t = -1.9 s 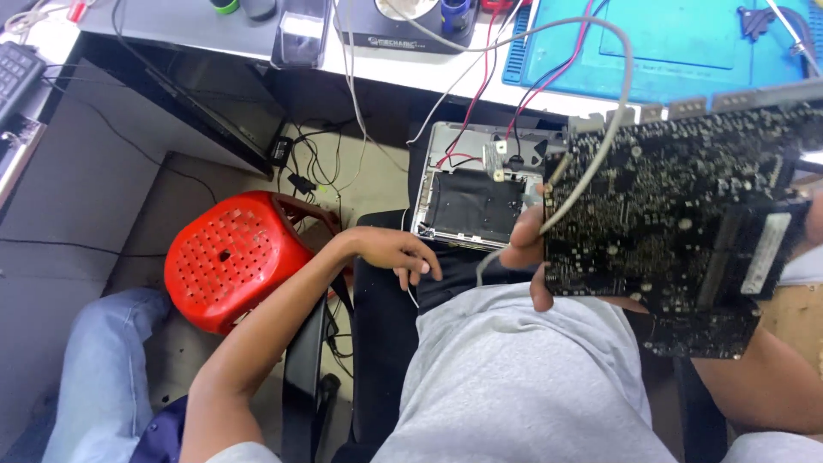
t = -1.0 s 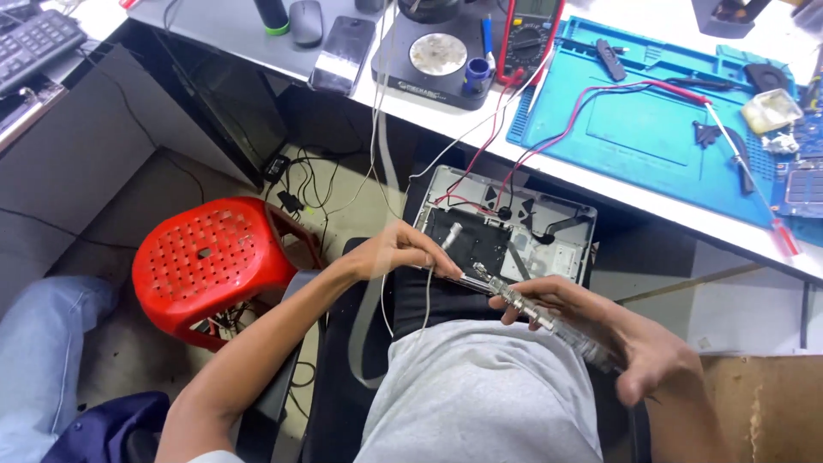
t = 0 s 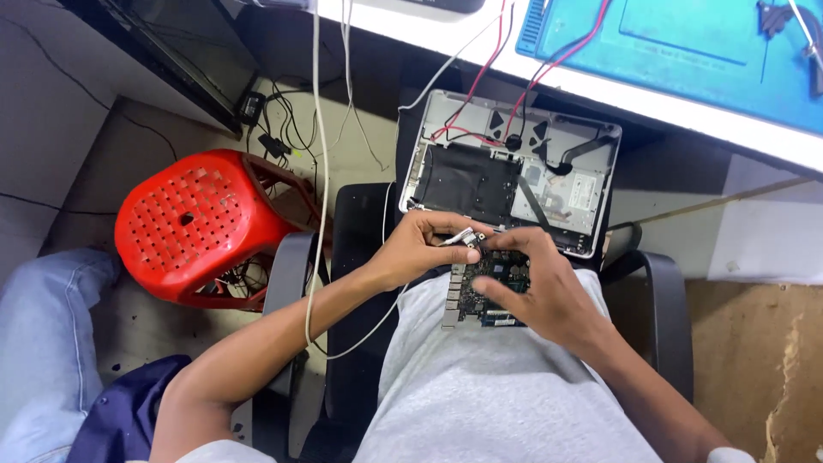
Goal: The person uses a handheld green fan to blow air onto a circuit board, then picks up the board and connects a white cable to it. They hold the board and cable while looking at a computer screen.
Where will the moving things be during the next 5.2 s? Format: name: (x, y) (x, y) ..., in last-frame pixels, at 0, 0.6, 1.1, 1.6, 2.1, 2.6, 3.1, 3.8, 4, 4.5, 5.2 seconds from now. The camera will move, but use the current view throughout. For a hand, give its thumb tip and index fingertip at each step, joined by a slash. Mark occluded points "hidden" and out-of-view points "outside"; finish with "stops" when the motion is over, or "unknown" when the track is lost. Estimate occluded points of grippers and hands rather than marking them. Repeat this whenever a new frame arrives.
black laptop circuit board: (489, 288) (493, 288) (489, 293) (484, 295) (488, 298) (491, 293) (505, 288) (505, 271) (505, 277) (504, 272) (499, 263)
white charging cable: (318, 251) (317, 238) (318, 234) (318, 229) (320, 225) (321, 219) (324, 225) (333, 178) stops
left hand: (482, 256)/(490, 221) (479, 244)/(489, 232) (474, 253)/(476, 242) (468, 263)/(468, 254) (466, 268)/(466, 256) (473, 264)/(479, 245) (477, 274)/(477, 243) (476, 274)/(467, 233) (478, 275)/(470, 235) (477, 272)/(467, 236) (470, 258)/(460, 223)
right hand: (480, 290)/(498, 247) (486, 254)/(491, 235) (484, 258)/(490, 247) (479, 262)/(482, 252) (480, 260)/(485, 254) (486, 254)/(493, 250) (510, 248)/(494, 227) (508, 285)/(512, 235) (507, 281)/(518, 228) (504, 277)/(511, 235) (505, 262)/(511, 227)

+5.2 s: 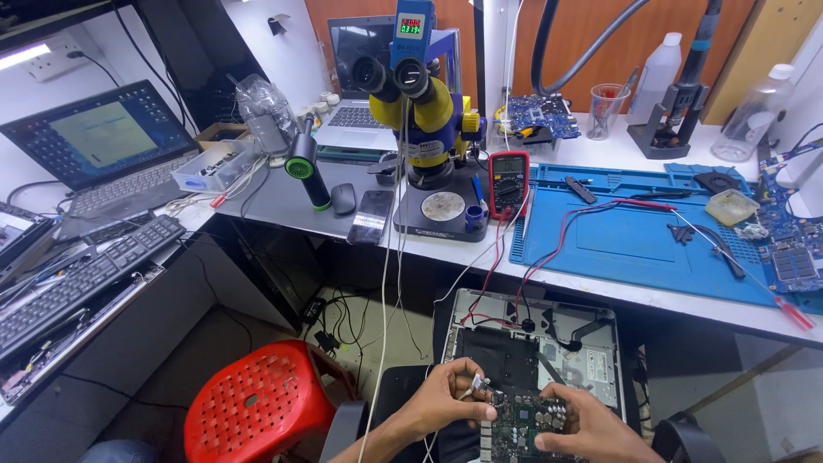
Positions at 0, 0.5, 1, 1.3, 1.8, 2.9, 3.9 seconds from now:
right hand: (532, 430)/(535, 400) (528, 424)/(520, 404) (528, 422)/(520, 406) (528, 422)/(519, 405) (531, 420)/(526, 394) (533, 425)/(526, 401) (533, 424)/(535, 391)

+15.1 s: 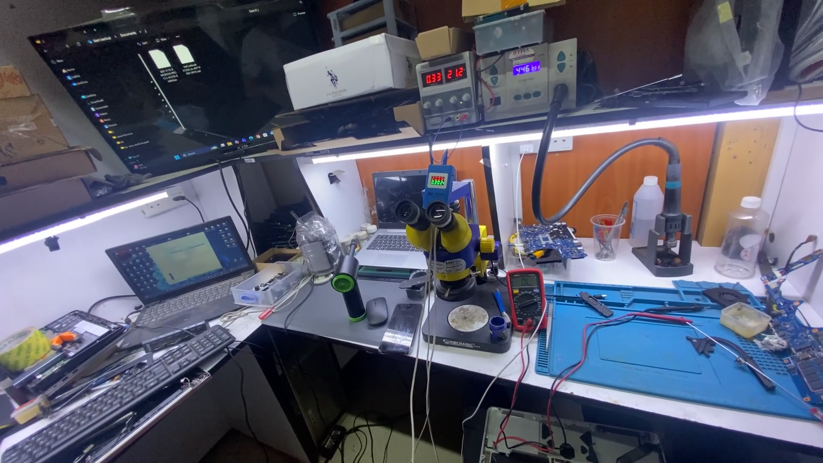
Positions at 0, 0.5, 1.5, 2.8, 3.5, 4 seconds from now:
white charging cable: hidden (413, 428) outside outside (425, 453) (425, 452)

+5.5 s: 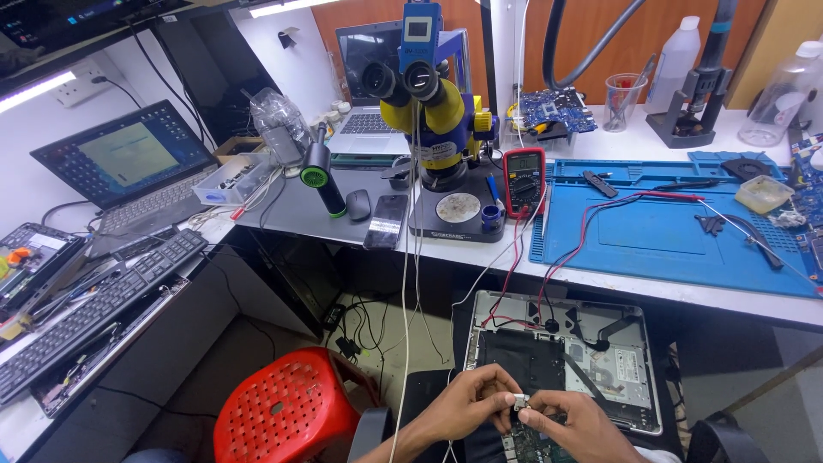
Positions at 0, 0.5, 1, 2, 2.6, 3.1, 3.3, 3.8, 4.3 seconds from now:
white charging cable: (406, 347) (407, 347) (405, 346) (400, 383) (402, 368) (403, 371) (404, 371) (402, 374) (405, 354)
left hand: (516, 394)/(519, 395) (519, 404)/(519, 397) (520, 409)/(518, 394) (510, 434)/(509, 400) (508, 411)/(513, 398) (510, 416)/(520, 398) (512, 416)/(521, 398) (514, 417)/(524, 401) (513, 423)/(516, 402)
right hand: (520, 412)/(519, 421) (522, 411)/(521, 423) (523, 411)/(522, 419) (558, 429)/(551, 410) (565, 448)/(556, 412) (567, 448)/(557, 415) (566, 447)/(555, 415) (536, 432)/(529, 393) (521, 421)/(524, 413)

